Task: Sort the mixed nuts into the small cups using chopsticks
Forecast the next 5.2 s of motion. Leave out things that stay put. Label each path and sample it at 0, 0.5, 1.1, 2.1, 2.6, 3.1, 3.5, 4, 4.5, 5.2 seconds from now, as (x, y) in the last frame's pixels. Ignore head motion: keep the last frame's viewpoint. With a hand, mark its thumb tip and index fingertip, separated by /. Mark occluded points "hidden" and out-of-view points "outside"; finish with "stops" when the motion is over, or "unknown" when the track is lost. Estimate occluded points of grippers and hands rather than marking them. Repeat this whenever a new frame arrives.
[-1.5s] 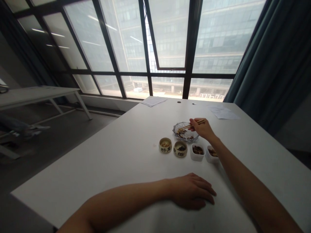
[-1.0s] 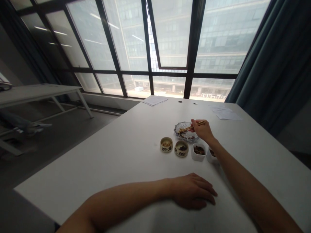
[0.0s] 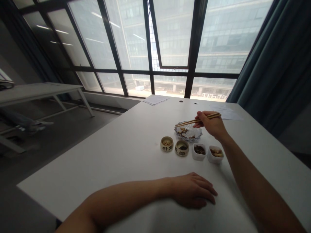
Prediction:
pair of wooden chopsticks: (198, 120) (194, 125) (196, 124) (250, 125) (199, 124) (196, 125) stops
right hand: (195, 112)/(195, 120) (191, 121)/(194, 126) (193, 119)/(195, 125) (234, 116)/(237, 123) (195, 116)/(198, 123) (192, 119)/(195, 126) (193, 118)/(194, 125) (195, 117)/(197, 124) stops

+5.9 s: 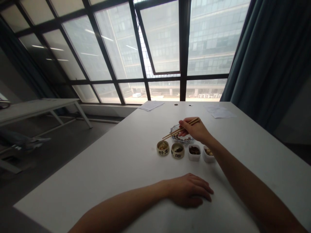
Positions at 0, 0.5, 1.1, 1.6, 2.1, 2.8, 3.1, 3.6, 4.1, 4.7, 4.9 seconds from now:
pair of wooden chopsticks: (181, 129) (188, 126) (187, 128) (183, 127) (191, 121) (193, 126) (193, 125) (195, 125) (194, 125) (201, 119) (211, 123)
small pale nut: hidden hidden (178, 133) (162, 135) hidden hidden hidden hidden hidden hidden hidden
small reddish-brown nut: hidden hidden hidden hidden hidden hidden hidden hidden hidden (185, 129) (191, 140)
right hand: (177, 121)/(180, 128) (183, 119)/(186, 126) (184, 120)/(187, 128) (179, 118)/(181, 126) (186, 113)/(187, 121) (189, 118)/(192, 125) (190, 117)/(192, 125) (192, 115)/(193, 124) (190, 118)/(192, 125) (197, 109)/(198, 119) (200, 112)/(205, 123)

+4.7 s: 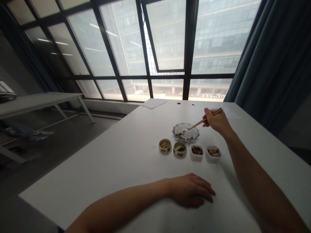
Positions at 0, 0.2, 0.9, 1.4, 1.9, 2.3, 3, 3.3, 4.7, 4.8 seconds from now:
pair of wooden chopsticks: (206, 118) (217, 123) (197, 124) (193, 125) (210, 115) (217, 126) (194, 126) (194, 126) (193, 127) (192, 128)
small reddish-brown nut: (189, 129) (196, 140) hidden hidden hidden hidden hidden hidden hidden hidden
small reddish-brown nut: hidden hidden hidden (183, 132) (189, 126) (195, 146) hidden hidden hidden hidden
right hand: (202, 108)/(203, 118) (206, 111)/(211, 123) (194, 118)/(196, 124) (189, 121)/(192, 127) (205, 105)/(206, 116) (206, 116)/(211, 125) (189, 120)/(193, 125) (190, 118)/(193, 126) (187, 120)/(191, 126) (186, 122)/(190, 128)

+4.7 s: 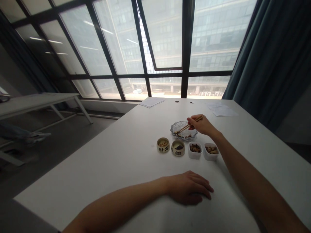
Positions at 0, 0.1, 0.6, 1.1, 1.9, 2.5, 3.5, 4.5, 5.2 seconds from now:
pair of wooden chopsticks: (190, 125) (189, 126) (191, 124) (193, 124) (195, 121) (192, 125) (196, 121) (195, 120) (189, 125)
right hand: (184, 118)/(188, 124) (183, 120)/(187, 125) (187, 116)/(190, 123) (187, 117)/(190, 123) (190, 113)/(193, 120) (186, 120)/(190, 125) (191, 112)/(193, 119) (189, 113)/(192, 120) (184, 118)/(187, 125)

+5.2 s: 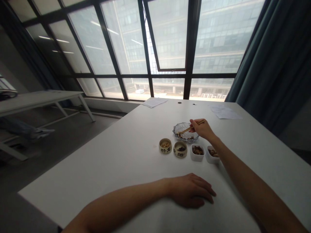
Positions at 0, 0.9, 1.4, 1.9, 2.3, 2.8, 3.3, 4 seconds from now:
pair of wooden chopsticks: (192, 127) (193, 127) (193, 126) (193, 127) (195, 125) (199, 130) (203, 121) (193, 127)
right hand: (187, 120)/(190, 127) (187, 120)/(190, 127) (189, 119)/(192, 125) (189, 119)/(191, 126) (191, 117)/(193, 124) (193, 119)/(198, 127) (199, 111)/(200, 120) (188, 120)/(190, 127)

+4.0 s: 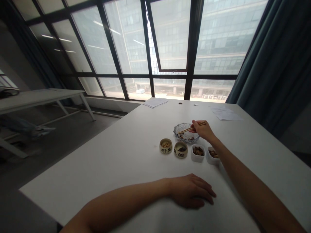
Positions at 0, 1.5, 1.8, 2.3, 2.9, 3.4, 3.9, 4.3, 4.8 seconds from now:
pair of wooden chopsticks: (193, 127) (193, 127) (194, 126) (188, 128) (196, 126) (200, 124) (229, 126) (222, 130) (203, 128)
small brown nut: hidden hidden hidden hidden hidden (185, 131) (201, 141) hidden hidden
right hand: (189, 120)/(191, 127) (189, 120)/(190, 127) (191, 118)/(192, 125) (184, 118)/(185, 126) (192, 119)/(193, 125) (197, 115)/(198, 122) (217, 116)/(219, 124) (209, 123)/(215, 129) (196, 123)/(201, 129)

